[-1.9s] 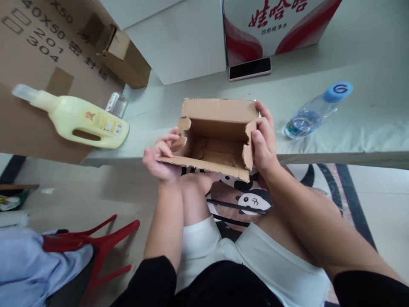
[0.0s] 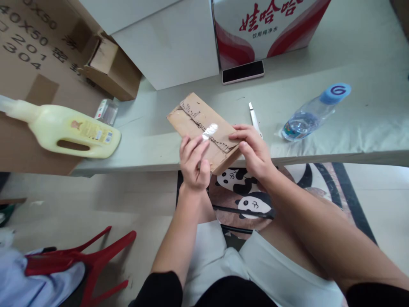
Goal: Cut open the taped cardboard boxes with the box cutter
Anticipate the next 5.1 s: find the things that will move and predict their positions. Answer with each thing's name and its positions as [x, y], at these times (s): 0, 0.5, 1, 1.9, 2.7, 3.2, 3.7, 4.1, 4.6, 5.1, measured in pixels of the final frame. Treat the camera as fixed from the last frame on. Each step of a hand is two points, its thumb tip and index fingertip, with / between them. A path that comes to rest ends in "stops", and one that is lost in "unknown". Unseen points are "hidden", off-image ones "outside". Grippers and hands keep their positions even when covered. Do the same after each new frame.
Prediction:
small brown cardboard box: [203, 132] [207, 133] [206, 134] [203, 132] [205, 131] [204, 131] [207, 133] [207, 133] [203, 131] [190, 130]
white box cutter: [254, 120] [249, 124] [274, 118] [228, 166] [229, 163] [238, 170] [297, 135] [261, 129] [260, 128] [262, 126]
left hand: [198, 164]/[205, 146] [199, 165]/[208, 149] [202, 164]/[210, 150] [203, 165]/[211, 153] [202, 163]/[210, 152] [202, 164]/[209, 154] [200, 163]/[209, 152] [214, 163]/[207, 146] [201, 155]/[182, 140] [174, 150]/[166, 145]
right hand: [241, 141]/[229, 139] [249, 143]/[249, 139] [255, 128]/[254, 119] [223, 164]/[223, 167] [222, 160]/[222, 164] [224, 159]/[226, 162] [286, 132]/[271, 139] [247, 148]/[245, 133] [244, 148]/[240, 139] [241, 150]/[239, 149]

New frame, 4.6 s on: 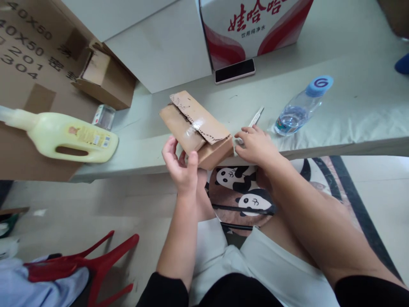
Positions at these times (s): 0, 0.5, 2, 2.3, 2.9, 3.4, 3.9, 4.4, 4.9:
small brown cardboard box: [196, 130] [184, 130] [200, 126] [200, 125] [203, 130] [211, 136] [200, 151] [194, 146] [196, 147]
white box cutter: [252, 124] [254, 121] [259, 113] stops
left hand: [195, 152]/[176, 139] [169, 149]/[161, 145] [173, 154]/[182, 144] [179, 155]/[177, 144] [175, 160]/[176, 150] unknown
right hand: [238, 144]/[235, 136] [236, 147]/[234, 146] [223, 151]/[218, 121] [227, 147]/[227, 114] [246, 116]/[249, 103] [254, 117]/[256, 124] [250, 123]/[252, 127] [240, 127]/[240, 123] [238, 131]/[239, 132]

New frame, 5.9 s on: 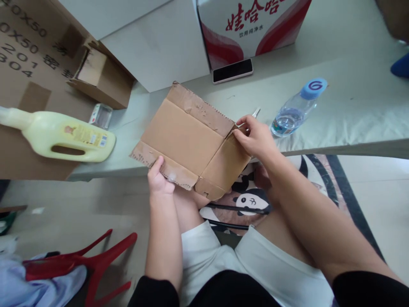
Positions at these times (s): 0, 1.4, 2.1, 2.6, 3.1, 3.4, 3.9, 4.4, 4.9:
small brown cardboard box: [192, 141] [188, 143] [196, 106] [196, 105] [273, 42] outside outside stops
left hand: [163, 157]/[161, 153] [154, 159]/[154, 154] [155, 127]/[157, 123] [155, 121]/[160, 118] [141, 127]/[147, 126] [146, 125]/[150, 124] [145, 121]/[150, 121] [137, 127]/[140, 127] [114, 145]/[114, 145]
right hand: [235, 133]/[236, 128] [239, 131]/[243, 126] [222, 135]/[221, 141] [213, 139]/[216, 148] unknown

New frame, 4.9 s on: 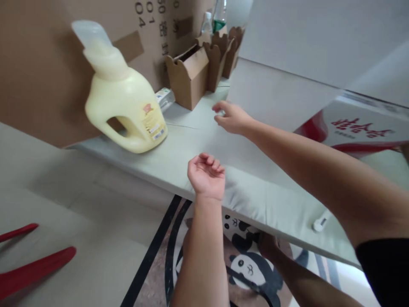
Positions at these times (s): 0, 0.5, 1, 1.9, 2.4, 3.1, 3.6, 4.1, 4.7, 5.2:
small brown cardboard box: [189, 77] [190, 75] [190, 76] [255, 187] [271, 200] [258, 192] [257, 193] [260, 195] [242, 177] [283, 154]
left hand: [200, 155]/[205, 158] [197, 152]/[199, 154] [198, 151]/[199, 153] [218, 150]/[222, 137] [301, 168]/[289, 150] [285, 167]/[282, 160] [268, 168]/[278, 159] [264, 169]/[277, 163] [249, 156]/[250, 146] [278, 161]/[272, 171]
right hand: [218, 117]/[212, 111] [186, 99]/[186, 92] [184, 96]/[180, 84] [337, 233]/[372, 240] [370, 256]/[388, 273] [343, 236]/[396, 218] [344, 241]/[331, 224] [321, 279]/[341, 237] [328, 226]/[314, 203] [349, 236]/[363, 205]

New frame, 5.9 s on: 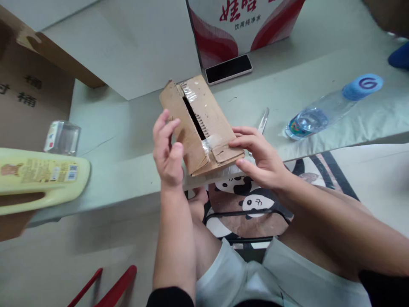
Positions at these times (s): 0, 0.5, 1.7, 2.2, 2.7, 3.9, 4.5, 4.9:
small brown cardboard box: [201, 126] [202, 124] [204, 125] [204, 125] [204, 125] [204, 124] [204, 125] [193, 124]
white box cutter: [263, 122] [263, 122] [252, 128] [254, 147] [260, 195] [249, 205] [257, 124] [254, 124]
left hand: [180, 146]/[181, 122] [193, 147]/[198, 129] [193, 146]/[200, 132] [191, 145]/[200, 132] [192, 145]/[200, 131] [192, 145]/[200, 132] [192, 147]/[197, 132] [175, 145]/[181, 134]
right hand: [234, 163]/[228, 147] [224, 171]/[212, 152] [243, 140]/[249, 136] unknown

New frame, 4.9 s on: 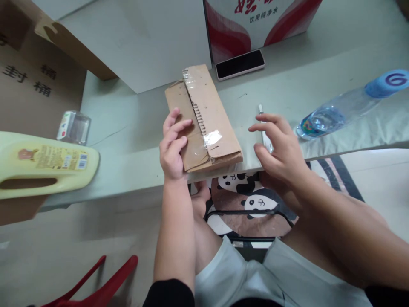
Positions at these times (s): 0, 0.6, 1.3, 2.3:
small brown cardboard box: [203, 118] [214, 118] [213, 118] [210, 116]
left hand: [184, 138]/[191, 127] [201, 137]/[210, 129] [201, 136]/[207, 129] [153, 136]/[166, 134]
right hand: [256, 147]/[248, 135] [231, 161]/[227, 140] [234, 163]/[232, 130] [244, 152]/[246, 114]

